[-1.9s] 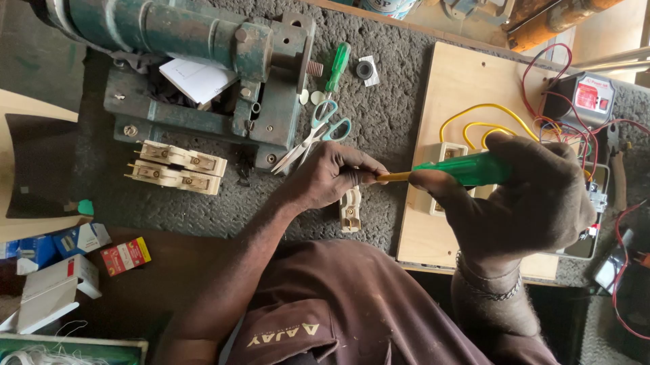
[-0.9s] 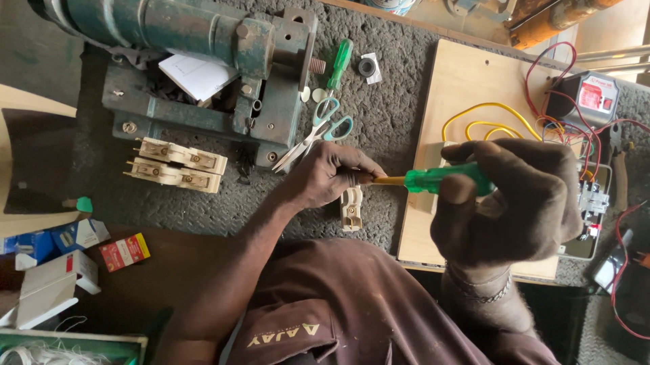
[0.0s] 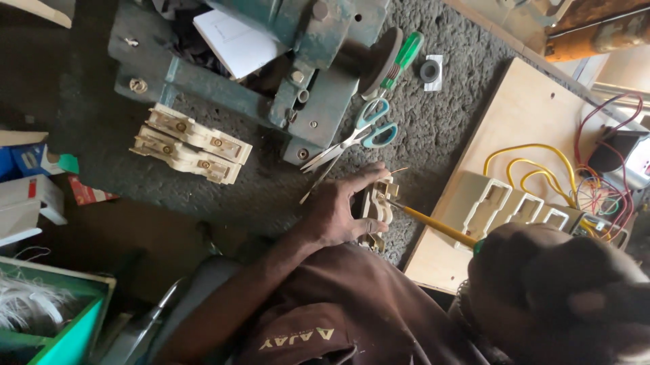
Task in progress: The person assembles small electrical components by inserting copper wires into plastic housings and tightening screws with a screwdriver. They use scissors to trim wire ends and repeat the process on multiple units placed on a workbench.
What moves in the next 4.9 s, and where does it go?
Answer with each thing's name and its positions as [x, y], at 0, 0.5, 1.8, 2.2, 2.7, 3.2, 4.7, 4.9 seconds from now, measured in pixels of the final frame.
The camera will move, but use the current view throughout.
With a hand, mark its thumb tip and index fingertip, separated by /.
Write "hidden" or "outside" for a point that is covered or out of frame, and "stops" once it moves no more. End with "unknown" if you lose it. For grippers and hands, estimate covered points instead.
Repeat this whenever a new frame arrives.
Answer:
green-handled screwdriver with yellow shaft: [472, 244] [486, 246] [481, 260] [478, 265] [476, 249] [471, 250] [396, 187] [396, 187]
cream fuse carrier with brass contacts: [378, 208] [378, 213] [379, 214] [378, 214] [379, 215] [379, 214] [328, 214] [343, 216]
left hand: [383, 230]/[382, 170] [384, 234]/[382, 172] [384, 233]/[383, 171] [383, 233]/[382, 170] [383, 233]/[382, 171] [383, 233]/[384, 172] [313, 209]/[318, 206] [330, 206]/[332, 201]
right hand: [640, 297]/[585, 267] [630, 286]/[623, 257] [533, 328]/[591, 314] [528, 352]/[592, 339] [507, 304]/[598, 305] [497, 279]/[587, 272] [443, 249]/[454, 230] [427, 235]/[430, 225]

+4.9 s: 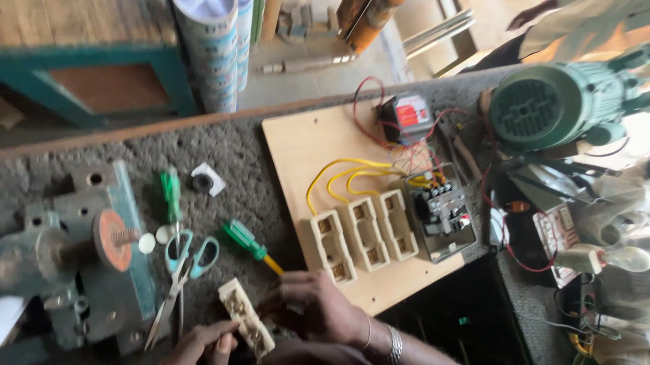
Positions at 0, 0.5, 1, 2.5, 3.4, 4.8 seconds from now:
cream fuse carrier with brass contacts: [247, 318] [222, 331] [233, 329] [231, 330] [231, 331] [235, 325]
left hand: [226, 323]/[228, 314] [211, 349]/[218, 337] [224, 353]/[222, 324] [220, 354]/[226, 321] [208, 342]/[217, 330] [212, 346]/[210, 323]
right hand: [269, 319]/[264, 308] [269, 335]/[248, 333] [255, 332]/[242, 306] [258, 321]/[234, 311] [250, 317]/[248, 312] [245, 305]/[251, 302]

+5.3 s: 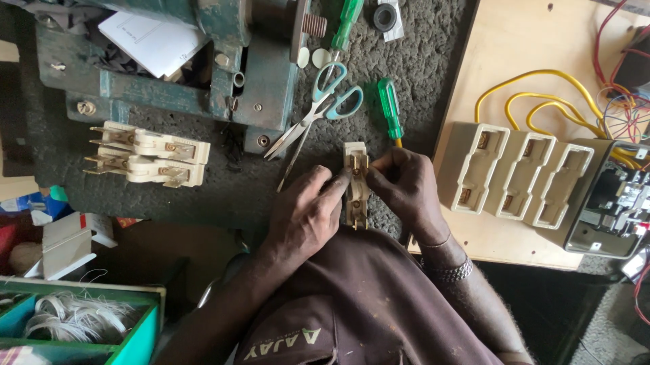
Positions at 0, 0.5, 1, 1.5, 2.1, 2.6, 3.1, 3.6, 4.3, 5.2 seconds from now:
teal-handled scissors: [314, 113] [314, 113] [314, 113] [314, 113] [314, 113] [322, 118] [583, 172] [458, 160] [444, 143] [428, 138]
left hand: [338, 193]/[347, 172] [371, 217]/[345, 174] [370, 206]/[347, 182] [364, 202]/[347, 177] [365, 206]/[350, 182] [364, 208]/[348, 183] [364, 209]/[350, 181] [365, 208]/[351, 181] [368, 205]/[354, 182] [371, 206]/[353, 180]
right hand: [370, 173]/[376, 175] [369, 173]/[376, 175] [370, 178]/[374, 171] [372, 186]/[364, 172] [389, 147]/[385, 142] [326, 129]/[320, 122] [510, 199]/[528, 166] [420, 170]/[410, 156] [394, 164]/[403, 149] [384, 167]/[385, 156]

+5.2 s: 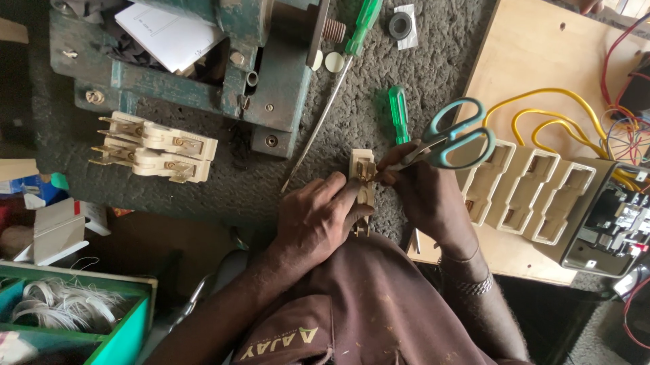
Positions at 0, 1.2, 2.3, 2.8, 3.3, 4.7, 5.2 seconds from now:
teal-handled scissors: [432, 147] [435, 178] [421, 211] [421, 219] [418, 210] [414, 208] [428, 185]
left hand: [372, 211]/[356, 185] [370, 213]/[350, 185] [366, 211]/[349, 200] [365, 211]/[349, 198] [352, 213]/[348, 199] [360, 210]/[347, 199] [365, 210]/[351, 198]
right hand: [387, 174]/[389, 163] [391, 187]/[394, 175] [374, 202]/[378, 193] [373, 193]/[379, 191] [375, 191]/[380, 186] [377, 192]/[378, 186] [382, 175]/[386, 169]

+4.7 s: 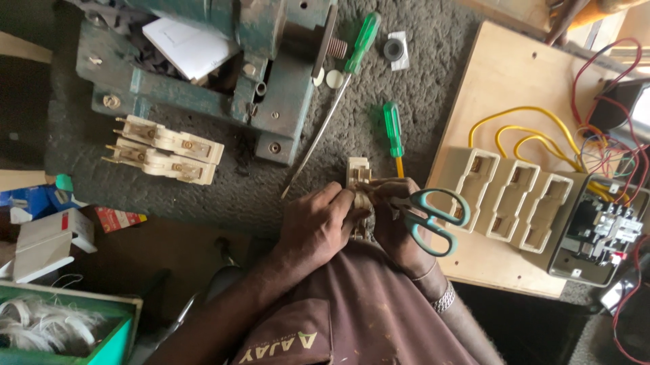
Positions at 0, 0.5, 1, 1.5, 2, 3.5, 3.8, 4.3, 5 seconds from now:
green-handled screwdriver with yellow shaft: [398, 162] [398, 162] [398, 162] [398, 162] [404, 171] [608, 259] [590, 269] [533, 245] [490, 215]
cream fuse carrier with brass contacts: [360, 198] [359, 196] [360, 196] [363, 194] [360, 197] [359, 202] [358, 193] [351, 191] [347, 186]
teal-handled scissors: [412, 208] [422, 186] [439, 195] [376, 152] stops
left hand: [361, 216]/[349, 204] [365, 215]/[352, 204] [369, 215]/[349, 200] [385, 230]/[350, 189] [352, 209]/[347, 196] [357, 228]/[357, 206] [354, 209]/[344, 187] [356, 209]/[353, 189] [351, 200]/[346, 199]
right hand: [376, 197]/[378, 190] [381, 182]/[384, 177] [399, 190]/[404, 184] [381, 192]/[392, 182] [407, 155]/[420, 120] [595, 250]/outside [585, 260]/outside [525, 239]/[594, 229] [499, 204]/outside

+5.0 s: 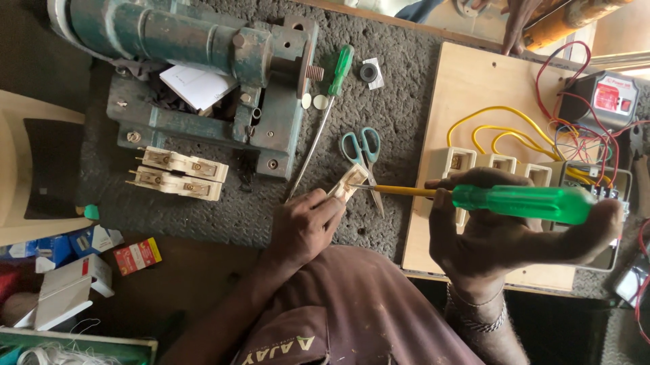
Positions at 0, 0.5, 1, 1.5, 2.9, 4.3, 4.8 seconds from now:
green-handled screwdriver with yellow shaft: [457, 196] [448, 184] [443, 170] [442, 152] [417, 138] [415, 145] [429, 130]
right hand: [466, 188]/[596, 216] [442, 175]/[578, 189] [435, 169]/[578, 161] [435, 150]/[562, 134] [410, 138]/[515, 93] [406, 153]/[503, 105] [456, 121]/[535, 71]

